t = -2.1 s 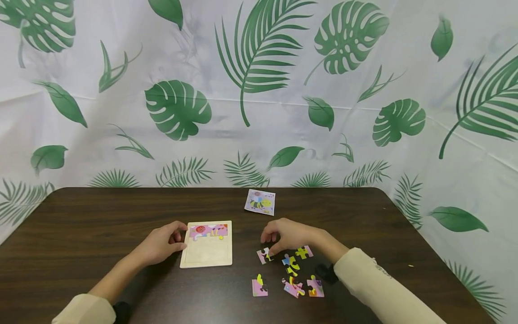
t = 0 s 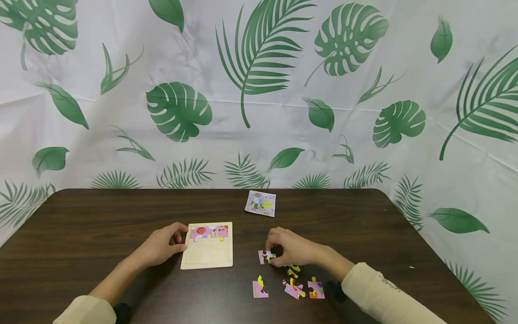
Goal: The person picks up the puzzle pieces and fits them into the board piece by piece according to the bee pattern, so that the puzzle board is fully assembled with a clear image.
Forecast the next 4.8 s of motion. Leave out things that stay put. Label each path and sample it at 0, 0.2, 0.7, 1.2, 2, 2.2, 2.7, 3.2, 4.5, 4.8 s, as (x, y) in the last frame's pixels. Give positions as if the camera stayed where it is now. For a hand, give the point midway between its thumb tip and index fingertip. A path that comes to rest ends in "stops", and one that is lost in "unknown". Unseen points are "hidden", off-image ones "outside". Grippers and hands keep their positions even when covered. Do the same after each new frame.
pink puzzle piece with bee wing and tail: (266, 257) (266, 256) (266, 255) (265, 251) (246, 244) (241, 242) (224, 239) (206, 241) (195, 244) (194, 245)
right hand: (271, 258) (271, 258) (271, 257) (269, 253) (252, 245) (246, 244) (230, 241) (212, 243) (201, 245) (200, 243)

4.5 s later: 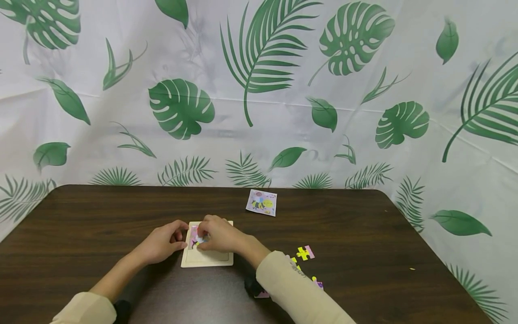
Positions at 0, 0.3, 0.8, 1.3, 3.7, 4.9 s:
right hand: (202, 243) (201, 242) (200, 242) (200, 241) (276, 249) (298, 267)

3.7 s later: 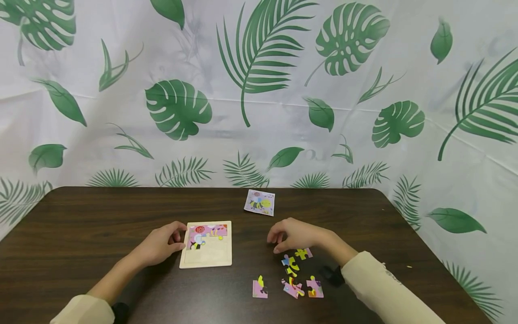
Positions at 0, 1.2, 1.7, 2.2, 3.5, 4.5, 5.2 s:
blue, yellow and black striped puzzle piece: (291, 265) (290, 265) (290, 264) (290, 263) (287, 258) (280, 251) (264, 247)
right hand: (274, 249) (296, 267) (295, 266) (295, 266) (292, 259) (286, 253) (270, 249)

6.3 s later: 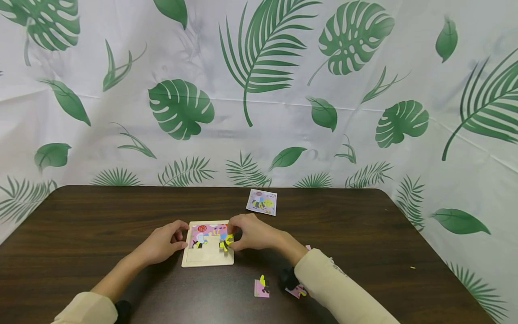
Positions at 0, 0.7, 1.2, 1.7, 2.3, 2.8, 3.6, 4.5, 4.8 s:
blue, yellow and black striped puzzle piece: (226, 241) (211, 241) stops
right hand: (232, 241) (219, 241) (218, 242) (216, 242) stops

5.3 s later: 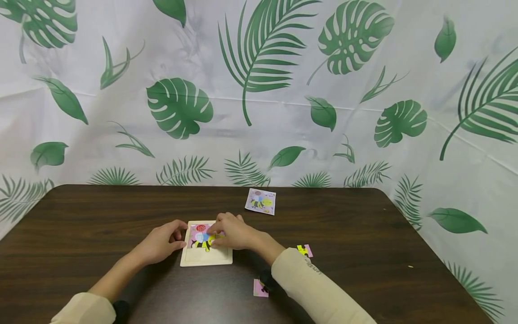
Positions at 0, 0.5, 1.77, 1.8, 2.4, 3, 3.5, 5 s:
yellow and pink bee face puzzle piece: (304, 251) (304, 251) (304, 251) (304, 251) (304, 251) (304, 252) (304, 252) (281, 240)
right hand: (212, 241) (220, 236) (285, 242) (287, 243) (308, 251) (309, 253) (309, 253) (287, 240)

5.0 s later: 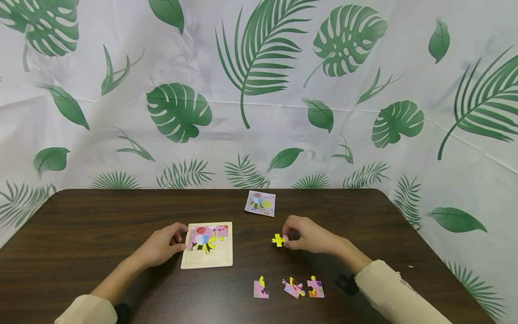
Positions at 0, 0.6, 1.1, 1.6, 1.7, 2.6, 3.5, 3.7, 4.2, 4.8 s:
yellow and pink bee face puzzle piece: (280, 240) (249, 237) (228, 237) (221, 240) (220, 240) stops
right hand: (286, 241) (256, 237) (234, 237) (229, 240) (228, 240) (227, 243) stops

